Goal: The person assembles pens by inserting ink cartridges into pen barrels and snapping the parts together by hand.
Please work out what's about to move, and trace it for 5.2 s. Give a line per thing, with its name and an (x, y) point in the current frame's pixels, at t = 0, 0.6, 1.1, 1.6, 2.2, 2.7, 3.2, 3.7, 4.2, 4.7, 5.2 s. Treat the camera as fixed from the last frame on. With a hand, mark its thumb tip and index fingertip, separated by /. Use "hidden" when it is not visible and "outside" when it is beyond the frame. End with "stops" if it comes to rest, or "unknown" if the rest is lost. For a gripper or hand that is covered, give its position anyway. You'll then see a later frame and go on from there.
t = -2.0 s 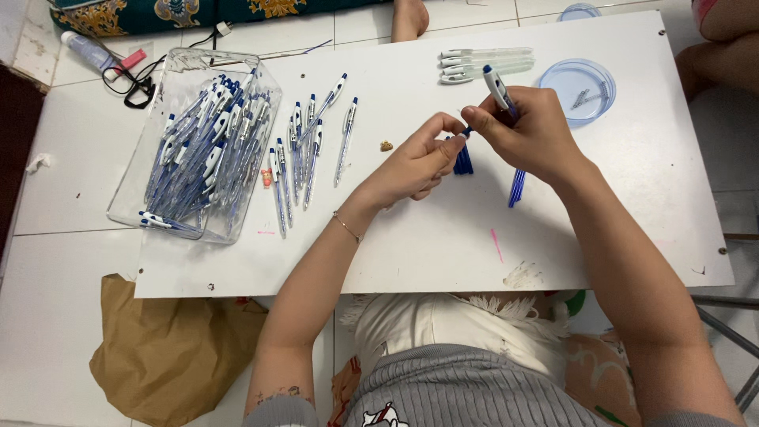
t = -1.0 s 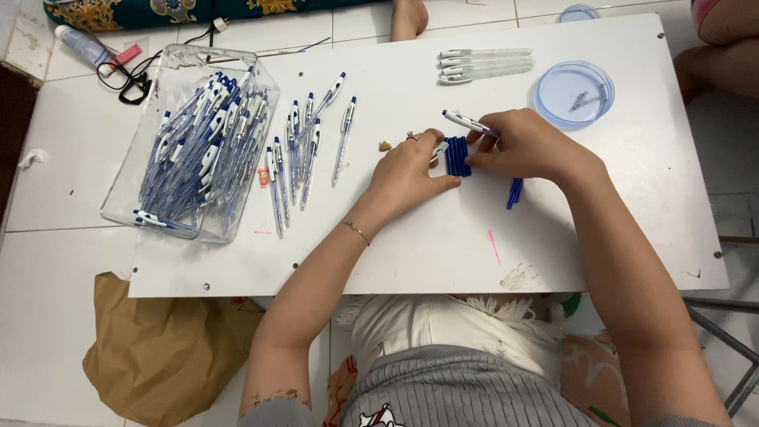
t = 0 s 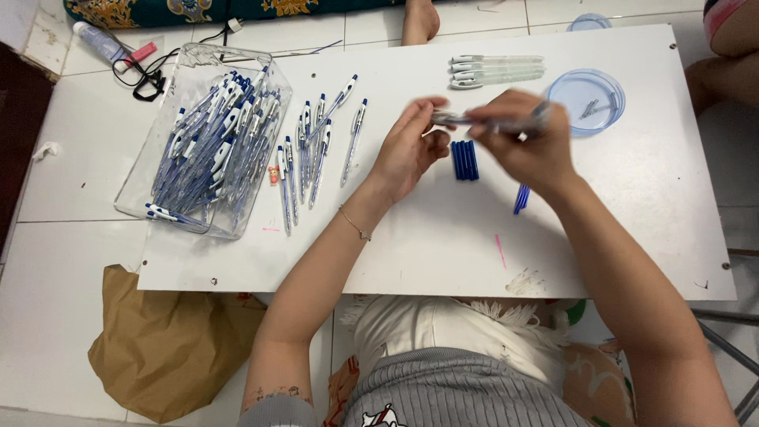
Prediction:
blue and white click pen: (531, 122) (705, 49) (649, 44) (624, 54) (512, 78) (509, 77) (505, 61) (549, 110) (507, 150) (561, 84) (602, 32)
clear pen with white clip: (477, 120) (621, 50) (605, 80) (601, 90) (492, 113) (492, 99) (485, 89) (494, 90) stops
clear pen with white clip: (353, 141) (353, 141) (353, 141) (353, 141) (353, 141) (353, 141) (363, 117) (445, 96) (458, 99) (472, 125) (451, 123)
short blue pen plunger: hidden hidden hidden hidden hidden hidden hidden hidden (471, 56) (505, 94) (571, 31)
thin blue ink cartridge: hidden (492, 118) (505, 137) (530, 166) (533, 171) (532, 188) (532, 188) hidden hidden hidden hidden
left hand: (433, 106)/(443, 106) (468, 139)/(475, 151) (482, 159)/(476, 167) (539, 208)/(529, 188) (543, 224)/(537, 212) (437, 133)/(431, 129) (368, 137)/(353, 125) (442, 107)/(468, 102) (452, 115)/(476, 110) (469, 133)/(487, 134) (447, 132)/(463, 118)
right hand: (470, 124)/(471, 118) (662, 15)/(631, 32) (579, 57)/(587, 85) (602, 49)/(597, 87) (502, 92)/(509, 106) (500, 98)/(502, 88) (503, 71)/(499, 80) (499, 97)/(505, 95) (464, 123)/(467, 122) (515, 74)/(505, 82) (622, 24)/(605, 35)

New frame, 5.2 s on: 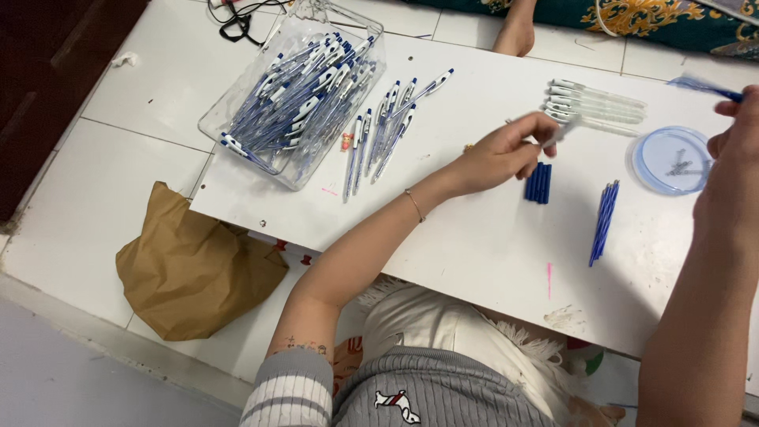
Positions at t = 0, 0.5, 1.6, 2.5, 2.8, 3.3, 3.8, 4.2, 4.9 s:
blue and white click pen: (729, 95) (708, 147) (597, 159) (675, 146) (704, 146) (717, 143) (697, 143) (648, 148) (617, 174)
clear pen with white clip: (548, 140) (509, 151) (564, 75) (659, 121) (718, 103) (724, 114) (725, 130) (672, 137) (592, 137)
short blue pen plunger: (694, 85) (643, 141) (554, 181) stops
thin blue ink cartridge: hidden hidden hidden (578, 137) (559, 138) (586, 173) (620, 210) (596, 229) (596, 229)
left hand: (537, 148)/(559, 140) (531, 118)/(541, 108) (517, 104)/(522, 100) (552, 148)/(561, 152) (544, 154)/(529, 158) (564, 190)/(552, 193) (631, 260)/(602, 235) (508, 154)/(516, 142) (414, 139)/(410, 108)
right hand: (755, 93)/(730, 99) (656, 158)/(671, 164) (582, 162)/(568, 155) (629, 114)/(619, 122) (657, 107)/(653, 122) (685, 153)/(713, 173) (696, 151)/(703, 172) (642, 123)/(639, 114) (600, 149)/(588, 134)

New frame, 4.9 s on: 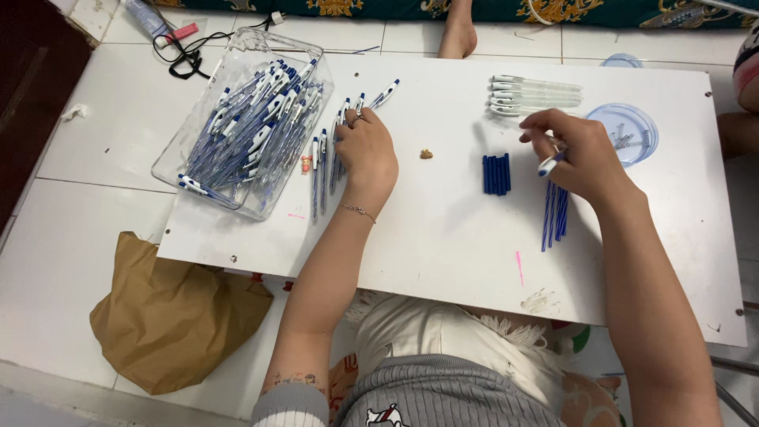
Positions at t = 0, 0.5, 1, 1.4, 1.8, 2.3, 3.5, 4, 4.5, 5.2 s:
blue and white click pen: (557, 159) (549, 149) (548, 137) (548, 133) (596, 117) (535, 163) (595, 112) (560, 140) (541, 157) (531, 133)
clear pen with white clip: (349, 154) (350, 144) (372, 128) (433, 115) (477, 136) (480, 139) (478, 174) (467, 148) (481, 111) (513, 123)
short blue pen plunger: hidden hidden hidden hidden (483, 84) (489, 90) (525, 131) (526, 168) (508, 172) (508, 172)
left hand: (371, 152)/(362, 123) (361, 125)/(363, 115) (387, 113)/(387, 100) (428, 125)/(442, 91) (484, 138)/(494, 100) (488, 144)/(496, 105) (480, 186)/(512, 141) (470, 123)/(471, 100) (453, 104)/(449, 112) (480, 120)/(475, 130)
right hand: (539, 138)/(525, 126) (541, 137)/(532, 132) (550, 128)/(542, 117) (545, 120)/(545, 108) (569, 112)/(543, 114) (492, 145)/(493, 141) (545, 111)/(545, 122) (544, 145)/(561, 161) (537, 176)/(536, 174) (507, 125)/(508, 123)

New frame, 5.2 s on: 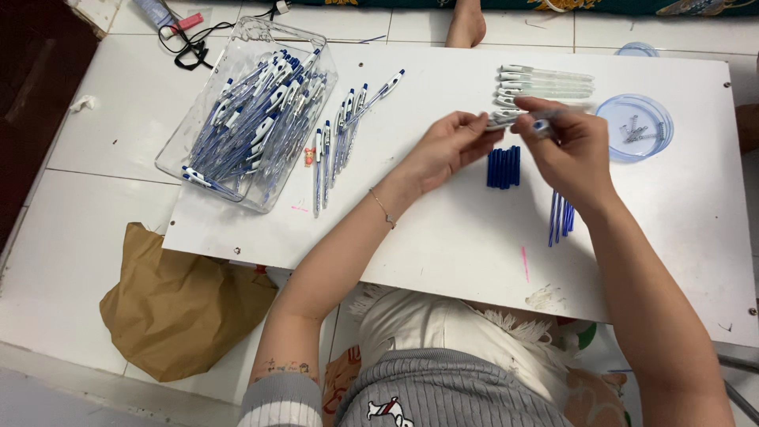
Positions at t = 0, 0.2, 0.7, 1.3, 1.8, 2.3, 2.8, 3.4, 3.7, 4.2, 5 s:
blue and white click pen: (541, 126) (615, 102) (674, 101) (676, 107) (615, 103) (565, 116) (551, 122) (615, 101) (562, 138) (563, 176) (585, 108)
clear pen with white clip: (522, 116) (569, 102) (626, 109) (664, 142) (588, 141) (518, 133) (523, 123) stops
clear pen with white clip: (375, 97) (375, 97) (375, 97) (375, 97) (375, 97) (376, 99) (387, 102) (480, 107) (491, 116) (500, 115) (500, 140)
short blue pen plunger: hidden hidden hidden hidden hidden hidden hidden (503, 60) (512, 64) (524, 70) (547, 118)
thin blue ink cartridge: hidden (501, 136) (526, 124) (559, 195) (555, 195) (555, 211) (555, 211) (555, 211) hidden hidden hidden
left hand: (487, 113)/(483, 123) (502, 131)/(491, 140) (504, 135)/(499, 139) (549, 186)/(558, 191) (581, 254)/(569, 222) (402, 105)/(400, 90) (384, 99)/(388, 93) (477, 109)/(493, 103) (490, 117)/(503, 110) (496, 125)/(500, 122) (510, 145)/(531, 123)
right hand: (516, 117)/(516, 115) (590, 79)/(566, 92) (647, 62)/(618, 86) (643, 109)/(668, 144) (598, 109)/(597, 94) (550, 129)/(553, 132) (547, 130)/(550, 115) (594, 96)/(574, 102) (536, 124)/(531, 121) (545, 129)/(532, 131) (568, 99)/(573, 122)

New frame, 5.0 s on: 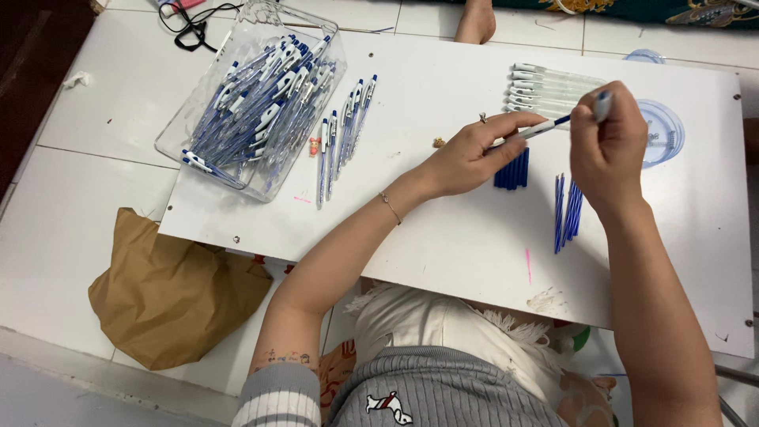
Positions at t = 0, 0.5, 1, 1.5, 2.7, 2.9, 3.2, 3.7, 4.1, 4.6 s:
blue and white click pen: (601, 111) (591, 124) (579, 147) (568, 153) (554, 161) (549, 164) (555, 148) (621, 105) (702, 95) (691, 95)
clear pen with white clip: (512, 139) (505, 137) (505, 143) (494, 143) (504, 55) (505, 55) (515, 55) (605, 93) (674, 80) (700, 74)
short blue pen plunger: (562, 120) (550, 124) (545, 131) (542, 135) (533, 169) stops
thin blue ink cartridge: hidden hidden hidden hidden hidden hidden hidden (527, 140) (543, 128) (554, 160)
left hand: (522, 145)/(546, 123) (509, 142)/(544, 116) (504, 146)/(537, 123) (507, 142)/(539, 127) (472, 92)/(479, 79) (478, 96)/(486, 82) (486, 102)/(497, 88) (525, 141)/(544, 145) (522, 142)/(544, 145) (532, 184)/(551, 179)
right hand: (584, 101)/(588, 124) (568, 111)/(562, 111) (571, 126)/(553, 126) (582, 131)/(549, 132) (552, 168)/(557, 180) (546, 171)/(550, 186) (547, 153)/(560, 167) (594, 91)/(576, 100) (661, 70)/(644, 86) (643, 101)/(652, 120)

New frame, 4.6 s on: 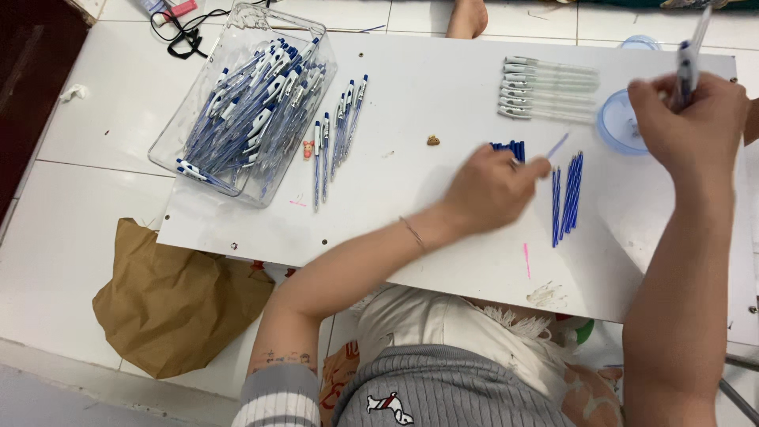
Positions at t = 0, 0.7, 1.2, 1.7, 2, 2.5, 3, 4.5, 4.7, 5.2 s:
blue and white click pen: (685, 81) (637, 89) (553, 136) (548, 131) (549, 129) (622, 98) (600, 132) (695, 88) (671, 89) (588, 133)
clear pen with white clip: (691, 59) (624, 99) (542, 132) stops
clear pen with white clip: (355, 115) (355, 115) (355, 115) (355, 115) (357, 114) (402, 96) (498, 106) (493, 122) (478, 132) (518, 80)
short blue pen plunger: hidden hidden hidden hidden hidden hidden (526, 54) (615, 76) (637, 57) (570, 148)
thin blue ink cartridge: (549, 153) (562, 193) (565, 212) hidden hidden hidden hidden hidden hidden hidden
left hand: (527, 178)/(546, 173) (582, 247)/(581, 219) (443, 111)/(446, 107) (371, 117)/(365, 96) (370, 114)/(371, 99) (409, 103)/(420, 82) (499, 108)/(509, 79) (503, 120)/(525, 106) (490, 93)/(498, 82) (466, 88)/(464, 85)
right hand: (636, 89)/(647, 109) (619, 90)/(619, 80) (555, 140)/(546, 118) (551, 139)/(548, 127) (556, 136)/(551, 120) (609, 86)/(574, 94) (545, 112)/(551, 108) (647, 56)/(645, 68) (647, 80)/(655, 84) (585, 157)/(586, 159)

